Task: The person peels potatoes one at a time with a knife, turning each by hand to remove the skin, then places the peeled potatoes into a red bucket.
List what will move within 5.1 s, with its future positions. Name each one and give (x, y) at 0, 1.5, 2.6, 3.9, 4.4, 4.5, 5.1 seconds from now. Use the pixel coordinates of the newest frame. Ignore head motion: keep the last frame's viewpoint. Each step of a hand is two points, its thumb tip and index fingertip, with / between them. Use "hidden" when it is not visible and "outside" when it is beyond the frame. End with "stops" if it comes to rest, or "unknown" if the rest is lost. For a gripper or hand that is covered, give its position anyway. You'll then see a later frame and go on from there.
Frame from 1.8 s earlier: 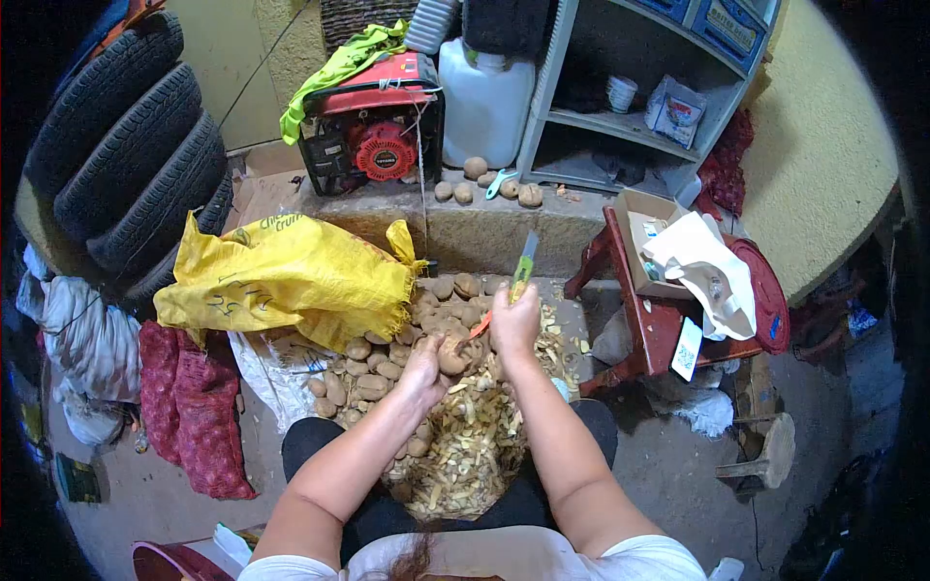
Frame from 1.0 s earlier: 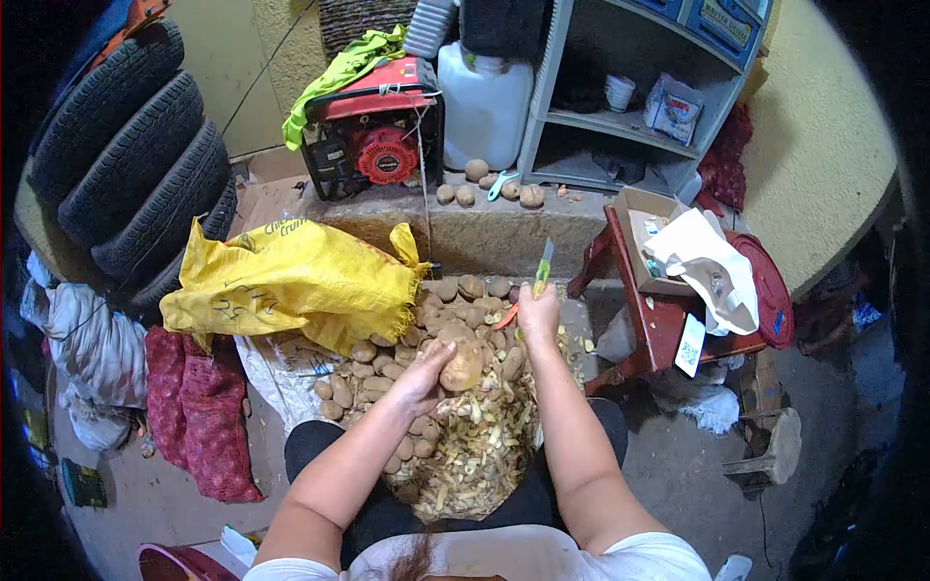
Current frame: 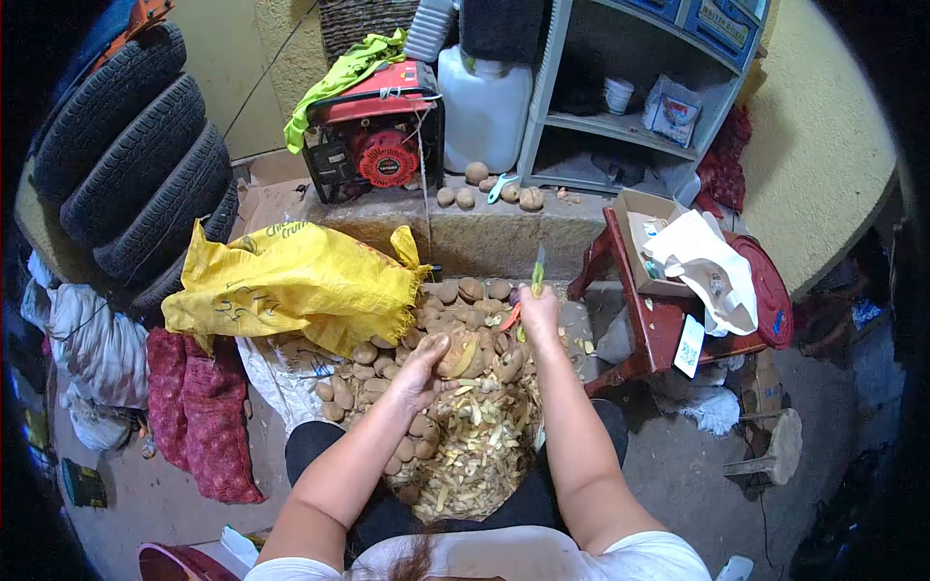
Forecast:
green and yellow knife: (538, 272) (453, 323) (460, 316) (512, 278) (509, 278) (524, 280) (499, 276)
orange peeler: (510, 320) hidden (474, 370) (484, 330) (476, 337) (490, 326) (466, 340)
oval potato: (458, 354) (403, 331) (411, 333) (461, 375) (456, 377) (459, 373) (448, 358)
left hand: (443, 338)/(453, 337) (385, 310)/(391, 314) (394, 306)/(404, 311) (453, 347)/(467, 354) (446, 344)/(460, 352) (448, 343)/(457, 349) (433, 337)/(457, 341)
right hand: (523, 285)/(528, 293) (464, 345)/(473, 334) (461, 337)/(474, 335) (495, 296)/(506, 300) (491, 297)/(503, 302) (505, 294)/(514, 300) (481, 299)/(494, 300)

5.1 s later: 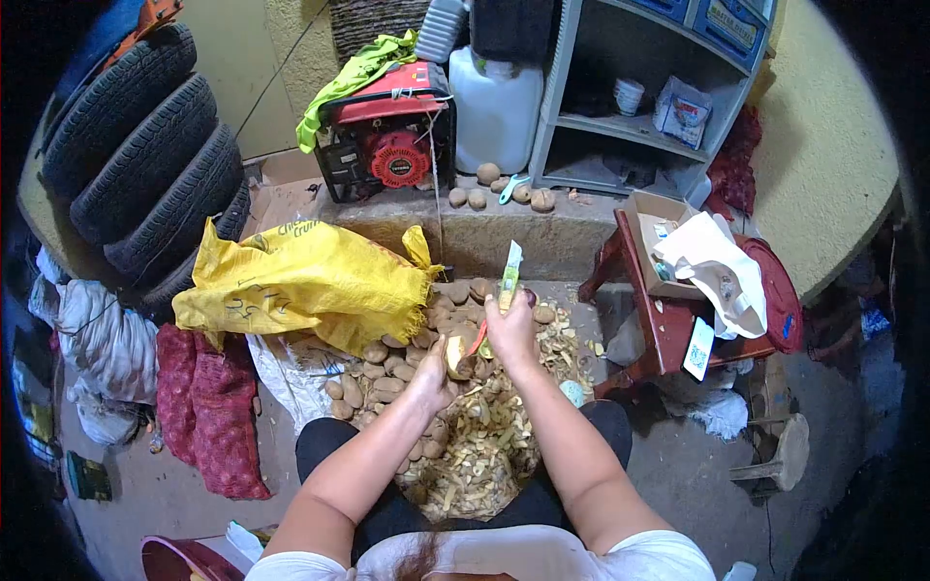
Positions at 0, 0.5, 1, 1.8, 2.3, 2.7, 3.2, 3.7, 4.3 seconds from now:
green and yellow knife: (510, 276) (514, 282) (550, 279) (524, 274) (511, 277) (531, 287) (534, 265) (557, 271) (524, 271)
orange peeler: (477, 340) (481, 339) (515, 320) (492, 325) (474, 342) (500, 327) (497, 324) (524, 312) (484, 337)
oval potato: (458, 357) (468, 369) (459, 360) (457, 354) (461, 353) (476, 364) (475, 360) stops
left hand: (444, 336)/(468, 340) (456, 342)/(475, 349) (447, 339)/(457, 342) (445, 334)/(470, 341) (448, 339)/(467, 342) (463, 342)/(474, 341) (480, 374)/(472, 342) (466, 346)/(469, 334) (457, 338)/(473, 343)
right hand: (492, 299)/(505, 300) (499, 301)/(511, 304) (531, 290)/(540, 298) (507, 291)/(515, 297) (491, 297)/(506, 301) (515, 298)/(525, 301) (516, 283)/(526, 291) (540, 280)/(544, 291) (505, 289)/(517, 294)

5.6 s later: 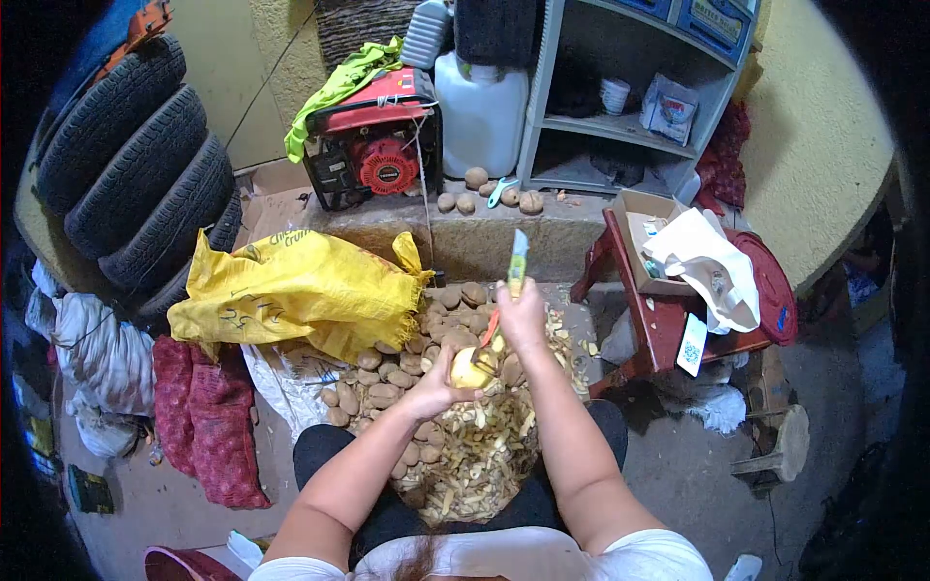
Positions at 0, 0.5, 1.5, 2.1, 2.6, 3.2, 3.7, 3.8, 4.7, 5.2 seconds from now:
green and yellow knife: (517, 264) (519, 267) (543, 270) (505, 275) (511, 284) (520, 269) (526, 269) (517, 267) (537, 278) (506, 271)
orange peeler: (490, 328) (485, 335) (508, 313) (469, 342) (478, 340) (489, 324) (493, 323) (482, 335) (506, 323) (472, 339)
oval potato: (471, 369) (466, 363) (455, 358) (460, 366) (464, 375) (463, 367) (462, 367) (464, 370) (471, 379) (456, 361)
left hand: (482, 393)/(470, 350) (477, 384)/(466, 347) (439, 339)/(467, 346) (449, 343)/(472, 351) (451, 346)/(469, 353) (474, 390)/(467, 351) (472, 395)/(471, 352) (473, 396)/(474, 353) (472, 407)/(479, 364) (441, 340)/(466, 345)
right hand: (503, 283)/(512, 290) (505, 285)/(515, 292) (526, 277)/(533, 287) (489, 295)/(501, 301) (496, 299)/(506, 306) (504, 285)/(513, 294) (511, 282)/(519, 291) (499, 287)/(510, 294) (522, 289)/(530, 298) (489, 292)/(499, 301)

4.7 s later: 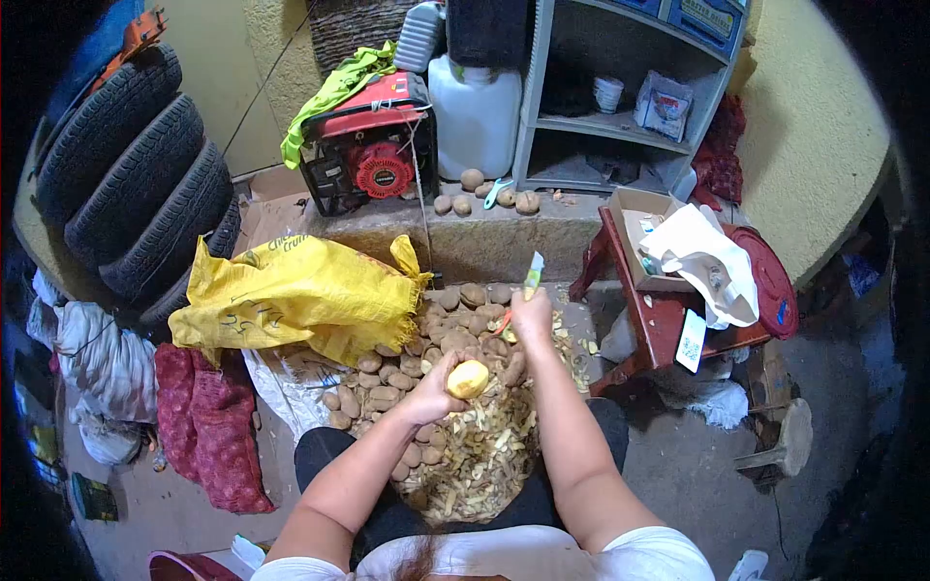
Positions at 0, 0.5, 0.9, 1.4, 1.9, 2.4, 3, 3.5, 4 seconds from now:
green and yellow knife: (532, 277) (501, 271) (509, 278) (504, 279) (518, 272) (499, 272) (509, 272) (508, 278) (526, 273)
orange peeler: (503, 322) (468, 339) (476, 338) (476, 343) (489, 327) (473, 342) (476, 333) (473, 341) (492, 322)
oval potato: (468, 379) (453, 361) (461, 367) (459, 369) (459, 370) (467, 373) (448, 366) stops
left hand: (469, 407)/(476, 363) (438, 341)/(463, 345) (445, 344)/(464, 347) (477, 396)/(468, 352) (474, 396)/(466, 352) (480, 401)/(473, 357) (437, 342)/(454, 348) (448, 348)/(461, 352) (446, 346)/(455, 350)
right hand: (518, 289)/(526, 298) (484, 292)/(494, 301) (495, 294)/(505, 302) (492, 297)/(502, 306) (503, 286)/(511, 296) (490, 291)/(500, 298) (494, 289)/(503, 298) (491, 295)/(502, 304) (511, 283)/(519, 294)

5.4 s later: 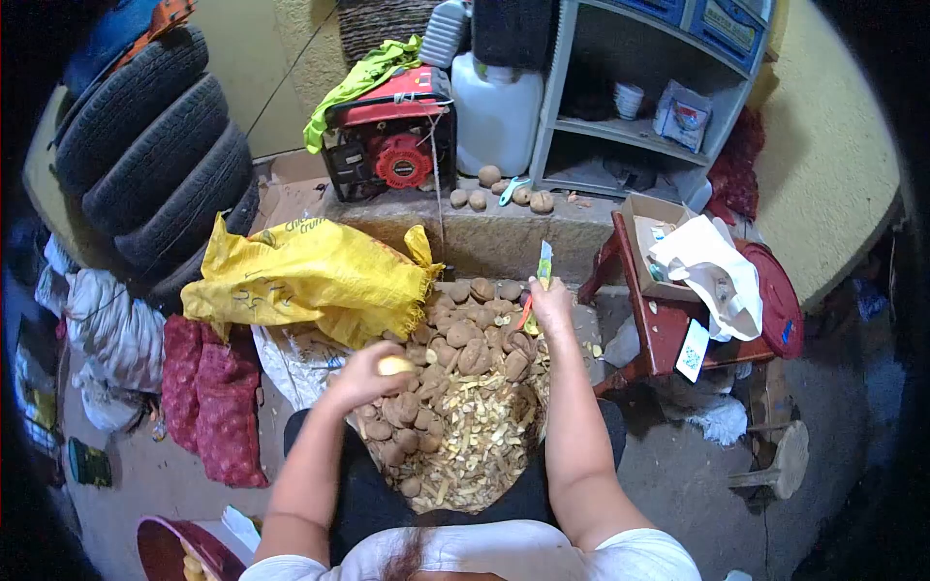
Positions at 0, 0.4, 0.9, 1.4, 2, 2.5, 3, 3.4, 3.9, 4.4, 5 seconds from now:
green and yellow knife: (545, 266) (529, 269) (526, 272) (521, 279) (494, 308) (488, 315) (510, 290) (467, 306) (496, 276) (463, 311) (505, 266)
orange peeler: (525, 312) (515, 323) (517, 327) (519, 339) (504, 363) (499, 370) (497, 351) (467, 380) (476, 333) (463, 346) (468, 328)
oval potato: (394, 367) (170, 458) hidden hidden hidden hidden hidden hidden hidden hidden hidden
large brown potato: (375, 346) (375, 346) (375, 346) (375, 346) (375, 346) (372, 344) (424, 329) (409, 346) (417, 343) (427, 339) (440, 352)
left hand: (410, 378)/(401, 356) (162, 451)/(158, 448) (160, 564)/outside (281, 342)/(272, 332) (365, 361)/(355, 347) (375, 343)/(366, 339) (400, 332)/(417, 316) (391, 334)/(411, 330) (416, 333)/(419, 320) (415, 327)/(423, 324) (428, 330)/(446, 337)
right hand: (533, 277)/(542, 287) (521, 283)/(529, 293) (519, 288)/(529, 295) (516, 297)/(528, 301) (494, 327)/(509, 326) (488, 332)/(504, 331) (499, 310)/(508, 313) (461, 336)/(472, 331) (483, 294)/(489, 300) (457, 315)/(455, 323) (486, 286)/(496, 293)

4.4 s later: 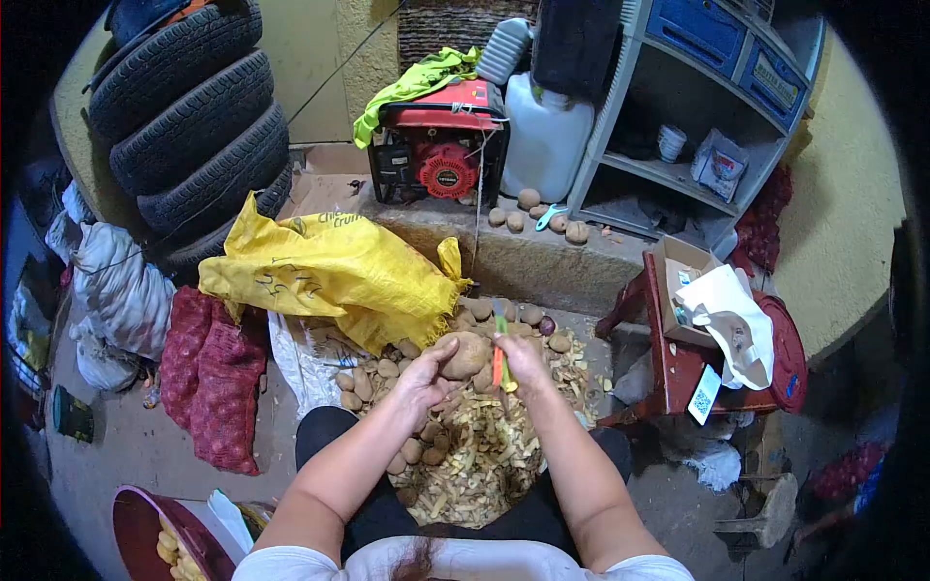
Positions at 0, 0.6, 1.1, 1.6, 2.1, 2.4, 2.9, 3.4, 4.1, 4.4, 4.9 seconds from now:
green and yellow knife: (501, 331) (553, 293) (543, 301) (555, 303) (565, 302) (537, 301) (540, 308) (542, 313) (546, 304) (527, 313) (557, 309)
orange peeler: (497, 366) (510, 349) (503, 360) (515, 354) (536, 343) (501, 362) (501, 370) (509, 367) (515, 365) (500, 387) (524, 359)
large brown potato: (464, 354) (475, 369) (483, 378) (482, 391) (475, 389) (477, 379) (490, 394) (495, 398) (485, 392) (491, 403) (496, 416)
left hand: (454, 341)/(460, 339) (467, 346)/(482, 355) (478, 358)/(485, 362) (474, 366)/(484, 367) (470, 367)/(484, 374) (468, 356)/(490, 360) (479, 368)/(490, 369) (489, 380)/(493, 375) (497, 415)/(498, 380) (500, 433)/(491, 381) (486, 454)/(501, 401)
right hand: (496, 334)/(492, 342) (534, 310)/(540, 318) (526, 318)/(537, 326) (538, 318)/(543, 328) (551, 312)/(556, 319) (522, 320)/(529, 325) (524, 327)/(536, 335) (530, 326)/(537, 336) (532, 324)/(541, 330) (517, 333)/(530, 340) (542, 325)/(549, 332)

